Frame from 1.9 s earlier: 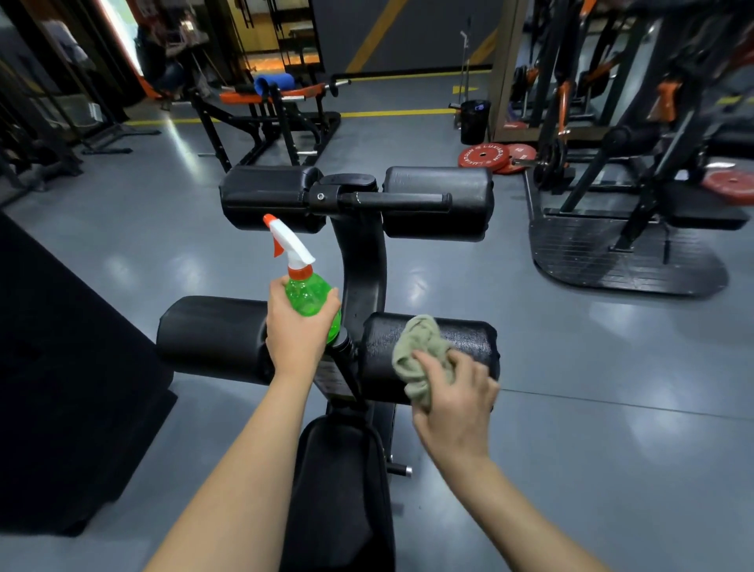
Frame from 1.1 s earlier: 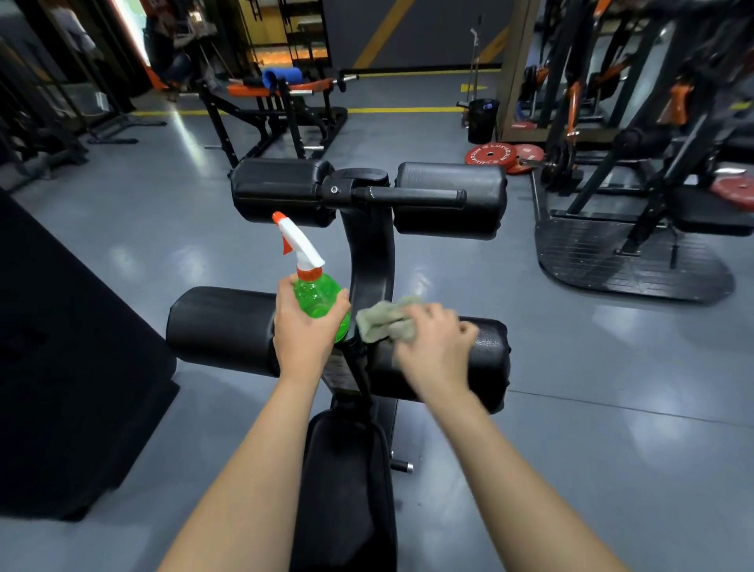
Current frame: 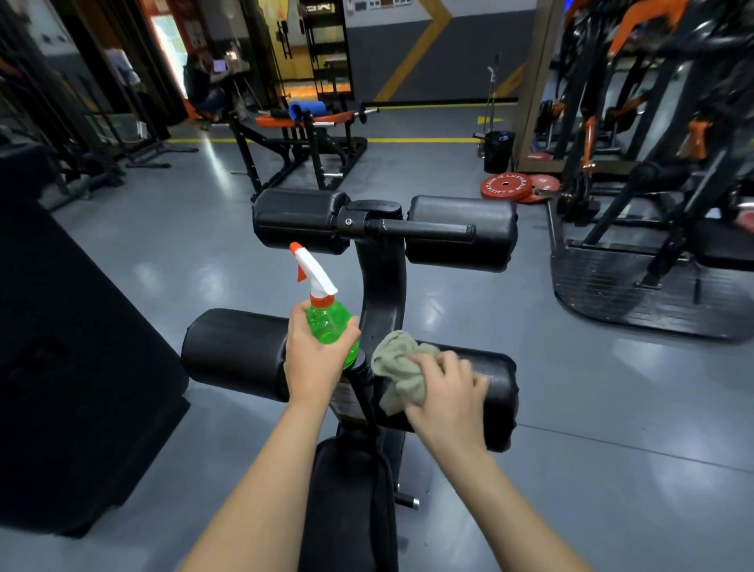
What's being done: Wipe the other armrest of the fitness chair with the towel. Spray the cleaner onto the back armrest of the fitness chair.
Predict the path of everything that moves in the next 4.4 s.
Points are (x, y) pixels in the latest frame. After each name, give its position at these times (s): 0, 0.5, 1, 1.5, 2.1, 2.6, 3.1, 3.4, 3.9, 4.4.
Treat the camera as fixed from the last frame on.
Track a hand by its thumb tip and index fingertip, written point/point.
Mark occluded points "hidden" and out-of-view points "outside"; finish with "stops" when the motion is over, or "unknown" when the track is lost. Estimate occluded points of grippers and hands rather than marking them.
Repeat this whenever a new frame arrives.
green spray bottle: (326, 315) (326, 317) (318, 324) (319, 325) (314, 326) (375, 423) (592, 449) (640, 355) (630, 232) (576, 159)
pale green towel: (401, 367) (420, 376) (419, 381) (427, 360) (402, 383) (521, 429) (609, 415) (678, 355) (656, 252) (545, 161)
left hand: (357, 320)/(325, 311) (356, 321)/(324, 309) (350, 326)/(315, 315) (350, 326)/(318, 312) (346, 330)/(314, 320) (415, 430)/(376, 409) (632, 461)/(603, 426) (670, 355)/(655, 334) (649, 218)/(621, 204) (542, 151)/(544, 158)
right hand: (411, 403)/(417, 367) (428, 404)/(439, 373) (399, 418)/(423, 406) (445, 327)/(455, 326) (381, 373)/(415, 341) (538, 400)/(533, 390) (596, 373)/(571, 376) (670, 281)/(599, 323) (620, 191)/(601, 207) (559, 151)/(545, 136)

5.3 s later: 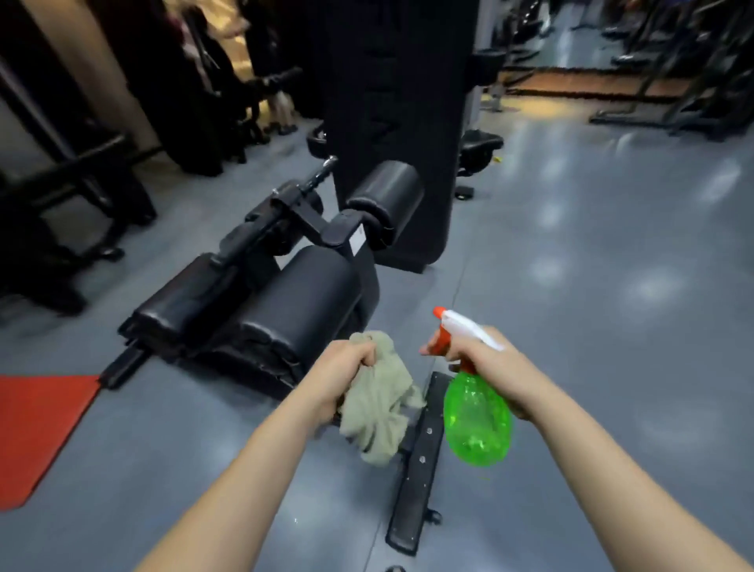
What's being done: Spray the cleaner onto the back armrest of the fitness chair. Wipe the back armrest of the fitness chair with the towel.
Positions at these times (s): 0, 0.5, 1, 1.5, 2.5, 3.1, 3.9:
green spray bottle: (474, 392) (423, 353) (447, 316) (413, 354) (166, 387) (200, 356) (197, 356)
pale green towel: (377, 399) (337, 416) (406, 391) (454, 399) (332, 278) (334, 265) (326, 309)
left hand: (374, 366)/(368, 358) (337, 387)/(324, 379) (375, 324)/(395, 343) (410, 345)/(392, 341) (224, 300)/(171, 304) (246, 301)/(226, 301) (242, 300)/(231, 312)
right hand: (446, 344)/(438, 354) (378, 308)/(393, 338) (406, 288)/(390, 290) (394, 334)/(350, 319) (332, 243)/(325, 242) (330, 260)/(330, 249) (318, 281)/(331, 277)

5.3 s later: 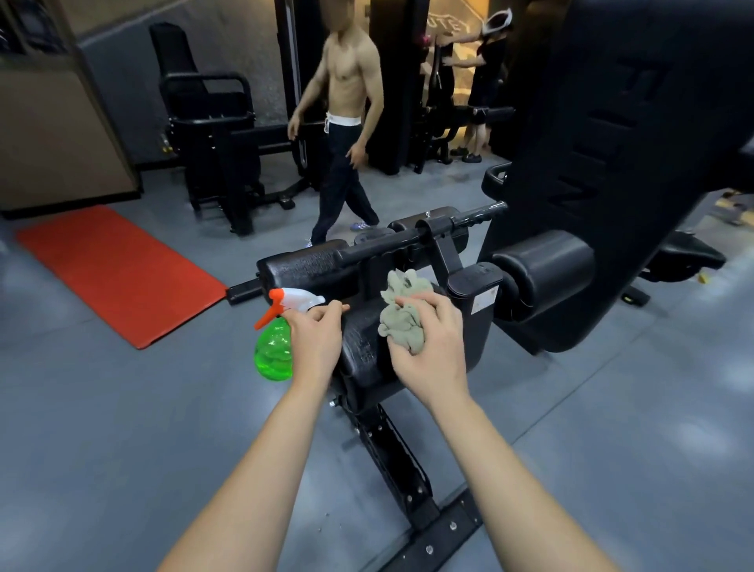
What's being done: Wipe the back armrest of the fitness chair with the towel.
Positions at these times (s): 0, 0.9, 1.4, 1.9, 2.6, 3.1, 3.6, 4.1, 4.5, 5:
pale green towel: (403, 314) (380, 342) (394, 333) (445, 313) (402, 316) (426, 311) (421, 312) (401, 339) (408, 335) (410, 337)
left hand: (336, 309)/(319, 310) (334, 303)/(328, 301) (335, 308)/(332, 311) (340, 306)/(332, 307) (335, 309)/(328, 311) (336, 307)/(352, 303) (330, 311)/(321, 310) (333, 311)/(316, 307) (333, 310)/(336, 301) (324, 311)/(296, 311)
right hand: (397, 337)/(396, 305) (368, 360)/(381, 325) (367, 354)/(390, 332) (439, 305)/(452, 305) (397, 288)/(423, 297) (425, 297)/(443, 301) (414, 297)/(432, 294) (397, 334)/(411, 325) (393, 342)/(410, 322) (393, 346)/(408, 325)

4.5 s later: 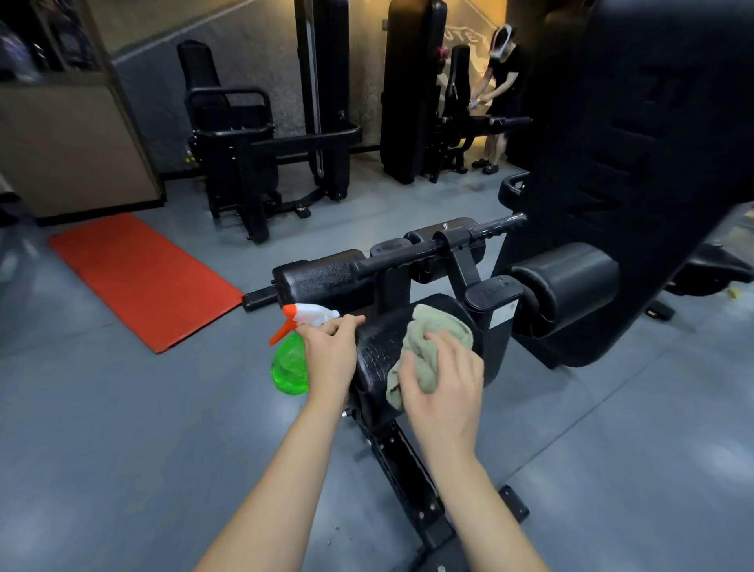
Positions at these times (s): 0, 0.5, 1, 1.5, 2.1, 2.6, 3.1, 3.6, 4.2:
pale green towel: (425, 350) (427, 352) (448, 343) (451, 341) (449, 338) (439, 331) (435, 338) (418, 342) (391, 351)
left hand: (349, 323)/(352, 313) (340, 322)/(312, 322) (337, 325)/(317, 324) (335, 319)/(329, 323) (328, 320)/(310, 321) (360, 322)/(351, 301) (346, 319)/(368, 316) (341, 317)/(356, 319) (324, 313)/(331, 315)
right hand: (410, 357)/(427, 337) (410, 361)/(426, 340) (436, 354)/(445, 334) (454, 341)/(459, 328) (448, 336)/(452, 321) (446, 315)/(452, 304) (432, 326)/(435, 317) (415, 336)/(422, 328) (381, 361)/(399, 328)

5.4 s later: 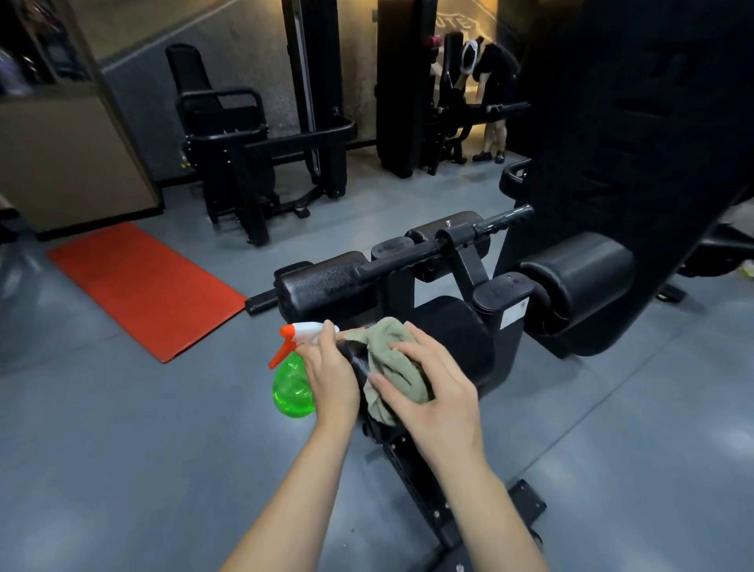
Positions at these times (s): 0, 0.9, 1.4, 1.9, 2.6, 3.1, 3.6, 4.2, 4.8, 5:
green spray bottle: (296, 370) (310, 376) (313, 376) (308, 373) (304, 378) stops
pale green towel: (394, 367) (415, 347) (396, 380) (410, 369) (419, 345) (445, 351) (422, 378) (426, 385) (448, 383) (509, 340)
left hand: (326, 321)/(329, 329) (351, 331)/(333, 329) (350, 330)/(336, 335) (336, 332)/(334, 336) (334, 337)/(325, 335) (332, 336)/(321, 337) (337, 333)/(321, 336) (330, 334)/(316, 336) (341, 335)/(326, 334) (340, 334)/(317, 334)
right hand: (375, 379)/(393, 349) (411, 371)/(430, 311) (378, 412)/(398, 376) (381, 387)/(401, 348) (404, 362)/(418, 320) (430, 373)/(441, 326) (402, 407)/(402, 361) (416, 422)/(396, 374) (428, 399)/(449, 361) (499, 350)/(510, 348)

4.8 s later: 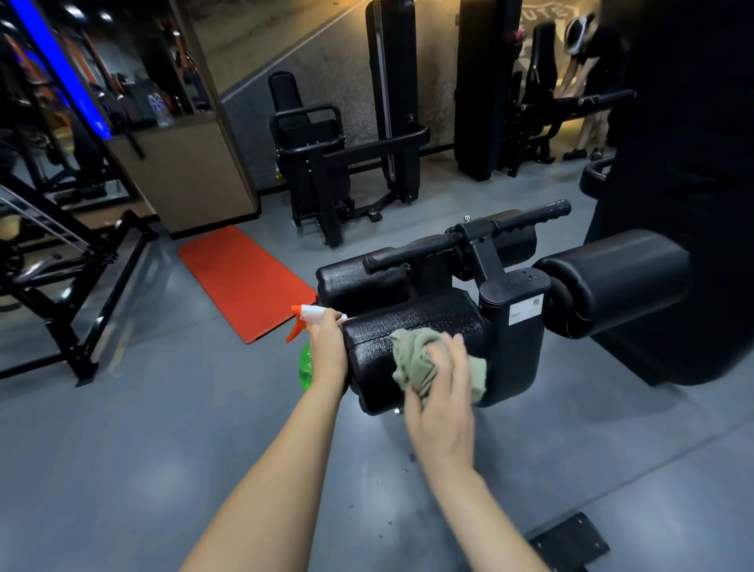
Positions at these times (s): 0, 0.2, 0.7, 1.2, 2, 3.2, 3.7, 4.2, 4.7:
pale green towel: (429, 363) (505, 332) (394, 374) (372, 376) (417, 365) (405, 324) (416, 318) (390, 324) (421, 331)
left hand: (341, 312)/(336, 313) (340, 311)/(331, 313) (341, 313)/(336, 316) (337, 312)/(334, 322) (339, 312)/(343, 323) (336, 321)/(330, 329) (336, 324)/(328, 330) (336, 322)/(329, 326) (337, 321)/(324, 321)
right hand: (409, 375)/(431, 342) (490, 339)/(508, 340) (380, 392)/(374, 349) (353, 396)/(363, 357) (423, 381)/(429, 339) (411, 332)/(430, 282) (417, 322)/(435, 267) (374, 319)/(404, 315) (419, 318)/(436, 292)

